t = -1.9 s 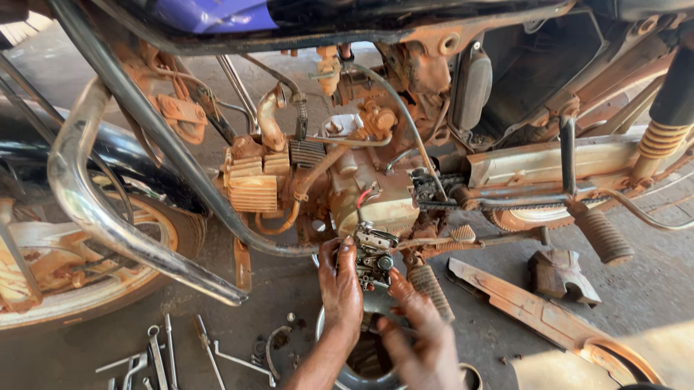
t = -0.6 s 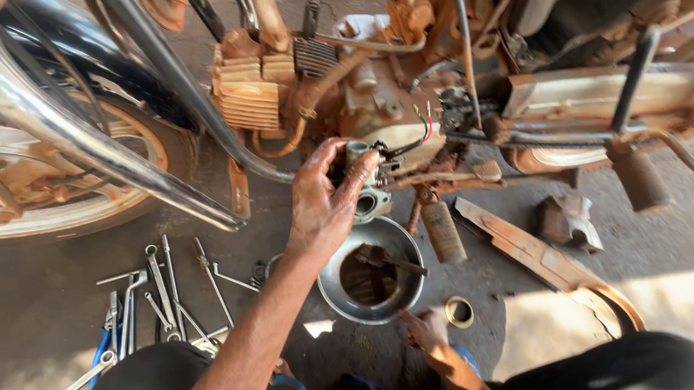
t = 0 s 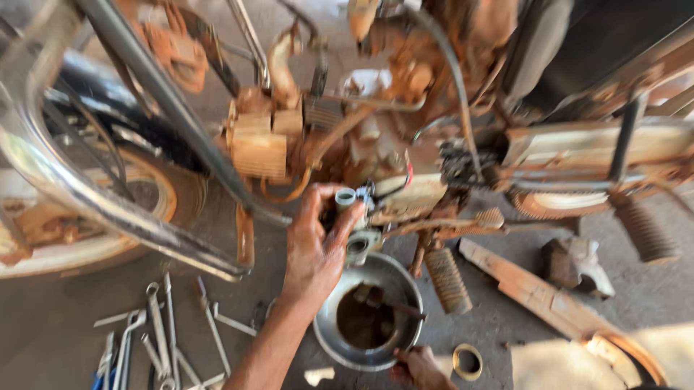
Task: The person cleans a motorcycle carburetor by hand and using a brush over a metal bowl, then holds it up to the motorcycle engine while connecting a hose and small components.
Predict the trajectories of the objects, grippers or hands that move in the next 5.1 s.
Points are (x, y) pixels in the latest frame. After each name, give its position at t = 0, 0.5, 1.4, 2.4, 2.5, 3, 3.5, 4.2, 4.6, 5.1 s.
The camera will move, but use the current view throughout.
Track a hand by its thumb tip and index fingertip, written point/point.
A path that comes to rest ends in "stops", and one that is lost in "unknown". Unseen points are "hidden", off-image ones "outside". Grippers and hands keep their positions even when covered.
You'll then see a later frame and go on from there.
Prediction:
metal carburetor: (356, 224) (376, 247) (395, 252) (382, 239) (389, 240) (388, 253) (387, 258) (383, 250) (375, 248) (361, 244)
rubber fuel hose: (458, 87) (458, 87) (441, 105) (409, 165) (423, 116) (465, 84) (463, 91) (440, 94) (455, 96) (457, 96)
left hand: (358, 205)/(345, 195) (387, 237)/(372, 216) (416, 243)/(397, 225) (404, 238)/(380, 221) (401, 240)/(380, 222) (400, 248)/(384, 230) (402, 249)/(386, 232) (372, 218)/(359, 219) (357, 215)/(352, 220) (324, 217)/(342, 214)
right hand: (400, 345)/(402, 350) (505, 169)/(517, 144) (406, 208)/(409, 216) (386, 43)/(374, 41) (415, 47)/(436, 53) (428, 189)/(427, 190) (428, 191)/(422, 191) (424, 198)/(419, 200) (420, 198)/(414, 200) (418, 200)/(414, 202)

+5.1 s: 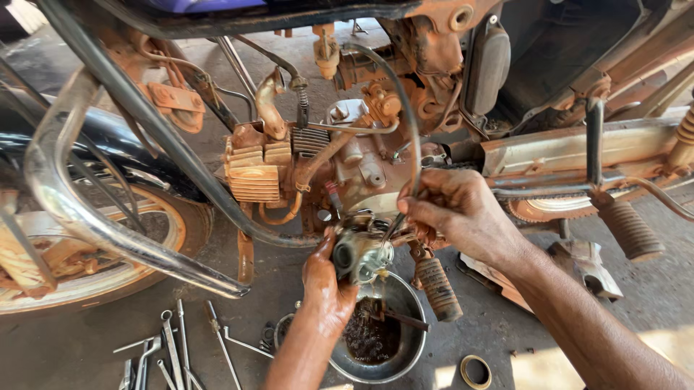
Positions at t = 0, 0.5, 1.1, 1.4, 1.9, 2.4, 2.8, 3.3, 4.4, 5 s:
metal carburetor: (361, 252) (361, 252) (362, 264) (360, 262) (364, 261) (375, 266) (394, 279) (374, 266) (372, 262) (379, 252)
rubber fuel hose: (412, 121) (390, 121) (421, 121) (421, 123) (434, 112) (432, 107) (441, 102) (427, 119) (410, 120) (414, 126)
left hand: (327, 229)/(344, 226) (332, 233)/(362, 226) (337, 246)/(377, 233) (339, 242)/(374, 230) (344, 245)/(372, 229) (343, 236)/(368, 231) (368, 251)/(372, 238) (344, 238)/(366, 235) (336, 238)/(351, 239) (398, 229)/(367, 219)
right hand: (402, 206)/(400, 209) (390, 212)/(388, 216) (410, 202)/(411, 207) (415, 207)/(417, 217) (419, 198)/(414, 201) (412, 197)/(410, 199) (417, 184)/(416, 184) (417, 201)/(413, 202) (405, 209)/(404, 211) (420, 205)/(420, 212)

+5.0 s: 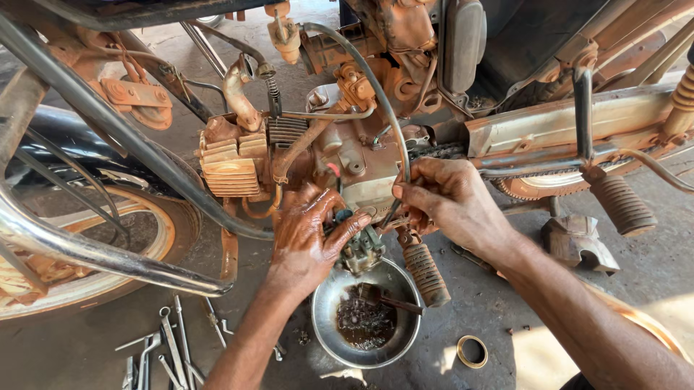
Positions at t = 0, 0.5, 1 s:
metal carburetor: (358, 244) (354, 232) (353, 228)
rubber fuel hose: (386, 106) (364, 102) (385, 111)
left hand: (375, 219)/(344, 210) (358, 195)/(330, 197) (350, 201)/(331, 186)
right hand: (397, 191)/(398, 199) (364, 214)/(372, 205) (371, 203)/(362, 204)

